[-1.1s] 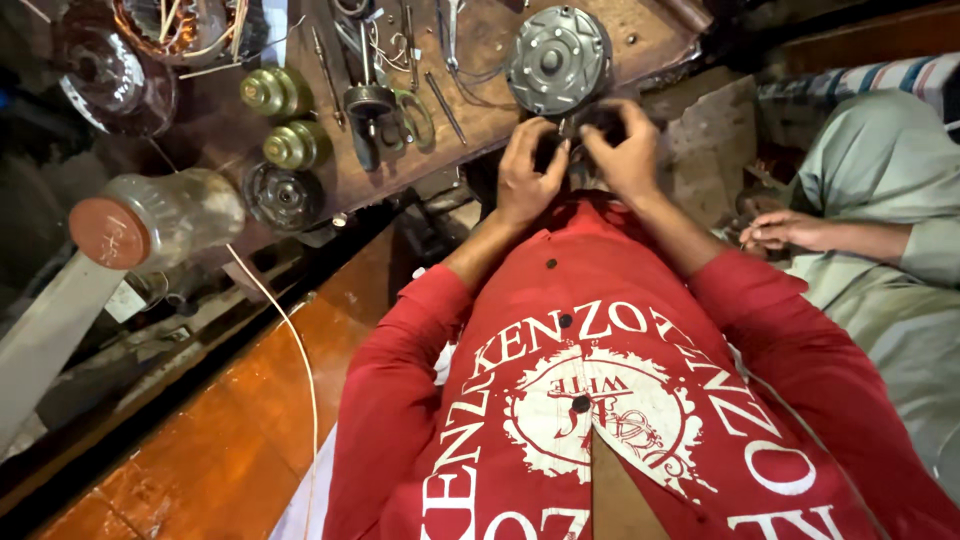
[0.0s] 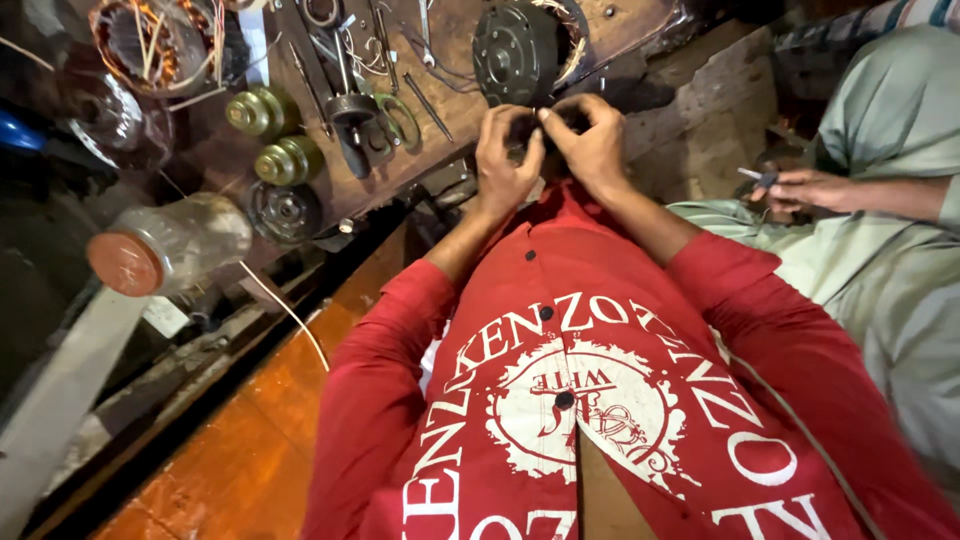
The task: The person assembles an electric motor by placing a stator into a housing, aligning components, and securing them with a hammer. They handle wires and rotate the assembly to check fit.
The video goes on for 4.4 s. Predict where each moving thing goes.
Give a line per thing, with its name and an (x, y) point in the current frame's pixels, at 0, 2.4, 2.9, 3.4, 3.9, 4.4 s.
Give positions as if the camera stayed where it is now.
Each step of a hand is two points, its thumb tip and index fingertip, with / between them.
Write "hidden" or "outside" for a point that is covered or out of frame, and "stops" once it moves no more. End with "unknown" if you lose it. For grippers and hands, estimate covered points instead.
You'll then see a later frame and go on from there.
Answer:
round dark grey motor housing with copper stator and wires: (525, 52) (544, 61) (545, 58) (543, 59) (532, 64) (523, 62)
left hand: (532, 133)/(521, 112) (521, 110)/(545, 34) (523, 106)/(552, 24) (524, 109)/(540, 24) (503, 97)/(486, 17) (491, 81)/(488, 28)
right hand: (548, 113)/(558, 112) (545, 117)/(559, 114) (545, 118)/(562, 112) (553, 118)/(571, 111) (548, 115)/(546, 124) (521, 123)/(566, 27)

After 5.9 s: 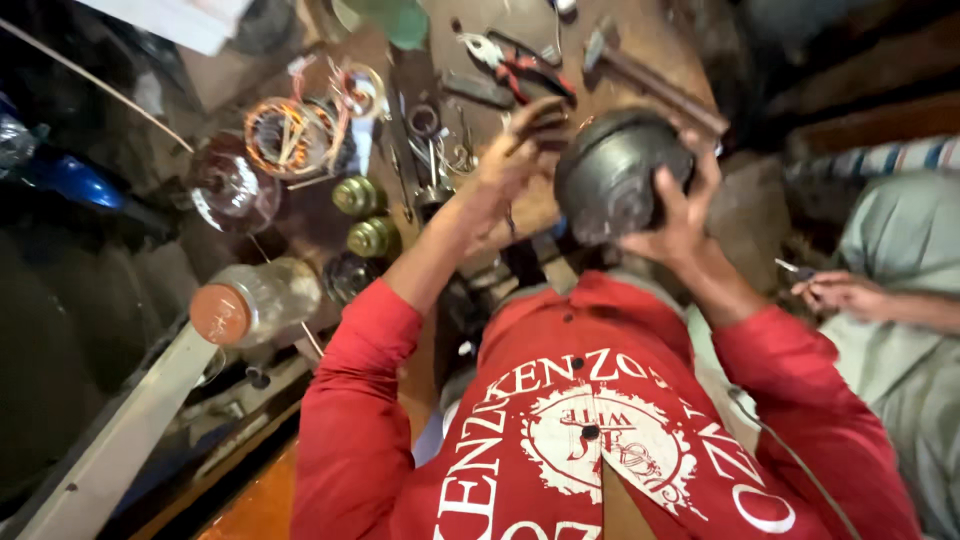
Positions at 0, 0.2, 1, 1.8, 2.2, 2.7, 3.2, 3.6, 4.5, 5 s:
round dark grey motor housing with copper stator and wires: (624, 175) (567, 204) (544, 238) (550, 238) (556, 235) (570, 222) (565, 234) (556, 241) (558, 254) (563, 258)
left hand: (544, 146)/(562, 117) (511, 187)/(589, 139) (447, 278)/(546, 145) (462, 300)/(562, 161) (464, 285)/(567, 148) (493, 236)/(556, 192) (496, 249)/(567, 185) (492, 266)/(577, 180) (480, 287)/(578, 179) (473, 289)/(573, 174)
right hand: (600, 227)/(660, 172) (568, 253)/(593, 212) (551, 300)/(588, 266) (552, 299)/(589, 256) (544, 300)/(581, 243) (533, 303)/(580, 244) (532, 303)/(588, 249) (525, 304)/(592, 249) (543, 312)/(591, 277) (536, 315)/(597, 289)

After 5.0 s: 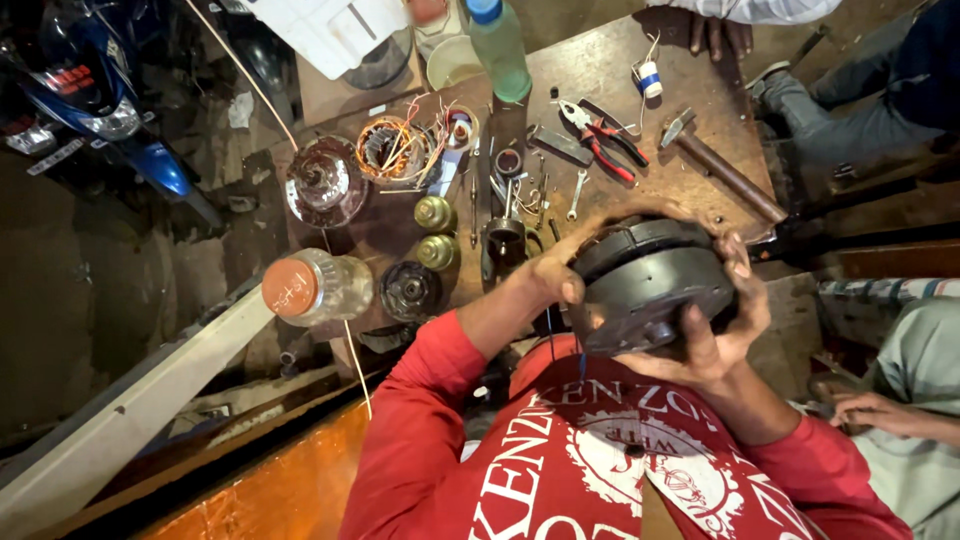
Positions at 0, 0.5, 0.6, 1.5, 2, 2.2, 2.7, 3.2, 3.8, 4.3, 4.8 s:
round dark grey motor housing with copper stator and wires: (653, 285) (652, 277) (653, 277) (664, 245) (676, 245) (674, 244) (695, 271) (673, 266) (668, 313) (656, 270) (653, 279)
left hand: (567, 297)/(670, 216) (562, 297)/(676, 209) (562, 289)/(675, 201) (564, 251)/(695, 161) (567, 239)/(704, 155) (566, 244)/(697, 157) (621, 346)/(735, 190) (667, 362)/(688, 219) (643, 417)/(667, 263) (609, 345)/(652, 177) (585, 278)/(679, 186)
right hand: (606, 342)/(691, 311) (604, 335)/(695, 291) (606, 327)/(697, 283) (605, 313)/(706, 250) (610, 309)/(723, 247) (608, 309)/(723, 252) (624, 324)/(763, 292) (631, 386)/(745, 282) (612, 369)/(738, 344) (607, 379)/(702, 274) (627, 354)/(663, 290)

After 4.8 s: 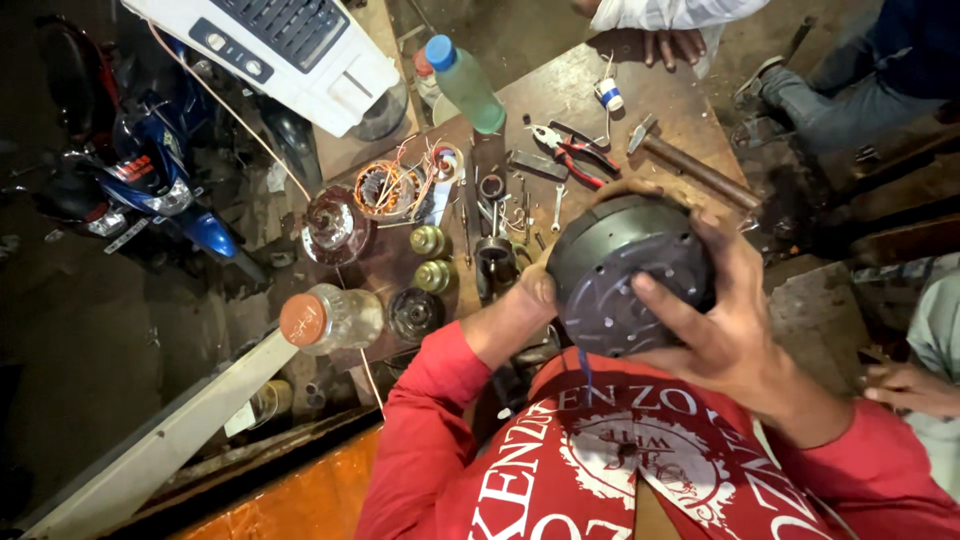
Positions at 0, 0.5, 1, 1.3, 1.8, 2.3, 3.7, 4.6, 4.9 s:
round dark grey motor housing with copper stator and wires: (630, 274) (637, 285) (632, 272) (630, 262) (631, 255) (635, 260) (620, 221) (645, 249) (645, 240)
left hand: (559, 278)/(648, 185) (552, 310)/(652, 204) (535, 295)/(653, 199) (531, 278)/(652, 170) (526, 281)/(673, 169) (593, 244)/(686, 157) (606, 279)/(583, 167) (629, 308)/(637, 199) (625, 286)/(622, 187)
right hand: (620, 352)/(636, 282) (608, 350)/(654, 306) (591, 336)/(649, 284) (593, 331)/(646, 266) (588, 317)/(644, 260) (596, 322)/(650, 276) (688, 260)/(704, 173) (708, 292)/(717, 204) (710, 277)/(715, 209)

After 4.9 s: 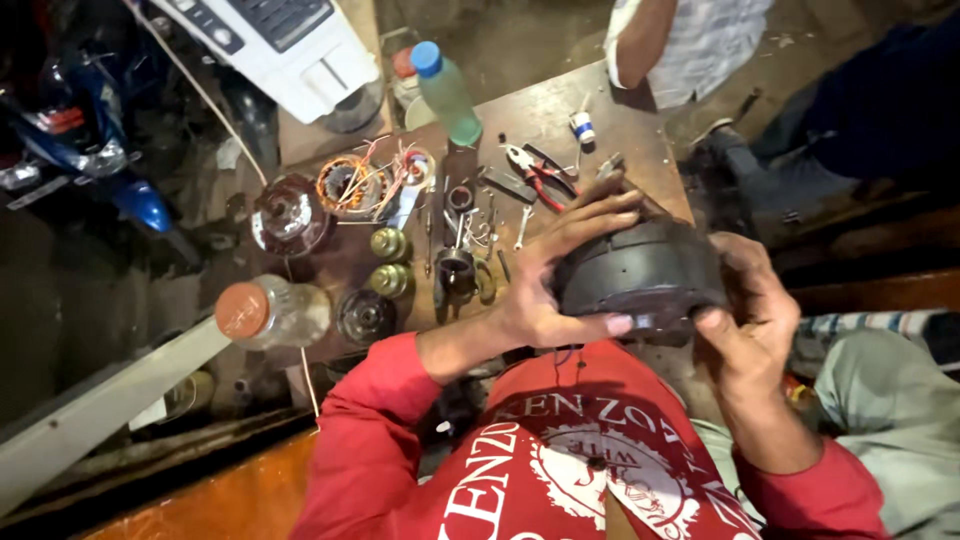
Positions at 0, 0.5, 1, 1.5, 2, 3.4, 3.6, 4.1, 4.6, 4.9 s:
round dark grey motor housing with copper stator and wires: (641, 276) (611, 258) (641, 243) (698, 204) (656, 222) (547, 249) (537, 226) (575, 268) (619, 254) (625, 236)
hammer with wooden handle: (650, 204) (650, 204) hidden hidden hidden (701, 308) (683, 345) (647, 233) (678, 234) (656, 235)
left hand: (619, 321)/(623, 224) (589, 265)/(587, 195) (634, 269)/(579, 139) (682, 245)/(571, 48) (628, 249)/(636, 139) (543, 299)/(520, 211) (526, 256)/(510, 182) (573, 290)/(573, 211) (590, 342)/(514, 201) (523, 295)/(477, 254)
right hand: (702, 317)/(705, 251) (664, 236)/(659, 216) (602, 304)/(724, 230) (623, 270)/(810, 207) (596, 289)/(721, 209) (672, 300)/(684, 276) (665, 322)/(678, 294) (618, 291)/(608, 272) (677, 255)/(648, 245) (682, 239)/(642, 252)

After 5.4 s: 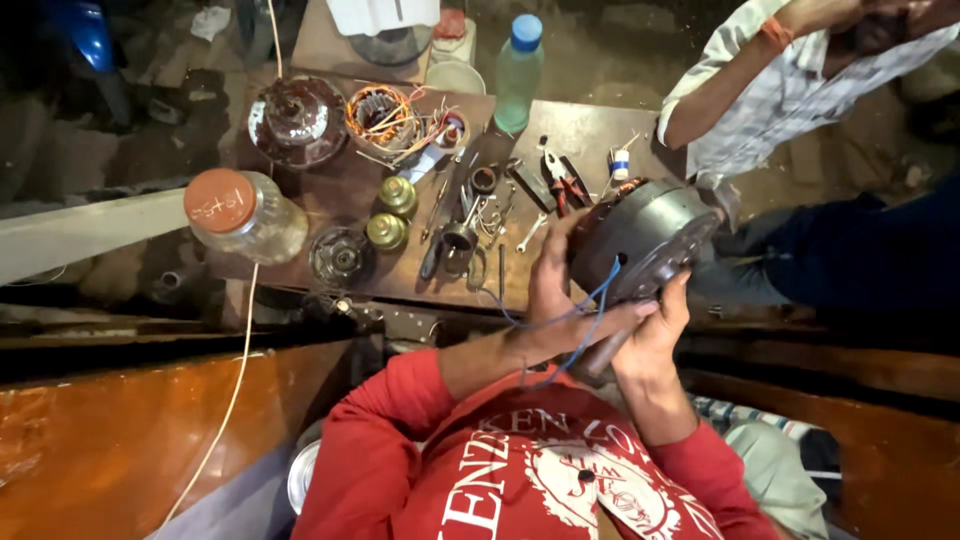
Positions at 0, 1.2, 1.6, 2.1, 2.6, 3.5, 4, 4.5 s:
round dark grey motor housing with copper stator and wires: (642, 243) (571, 233) (556, 221) (562, 225) (551, 239) (635, 292) (617, 310) (575, 288)
hammer with wooden handle: (662, 285) (804, 419) (806, 379) (688, 300) (641, 262) (711, 268) (711, 268) (666, 269)
left hand: (645, 307)/(591, 207) (572, 279)/(573, 208) (562, 270)/(561, 196) (566, 266)/(560, 185) (514, 231)/(547, 216) (593, 353)/(597, 235) (505, 268)/(519, 175) (557, 269)/(574, 248)
right hand: (686, 272)/(644, 238) (718, 404)/(727, 378) (693, 367)/(713, 329) (682, 325)/(687, 312) (626, 268)/(646, 263) (703, 347)/(692, 263) (661, 299)/(643, 250) (665, 235)/(660, 233)

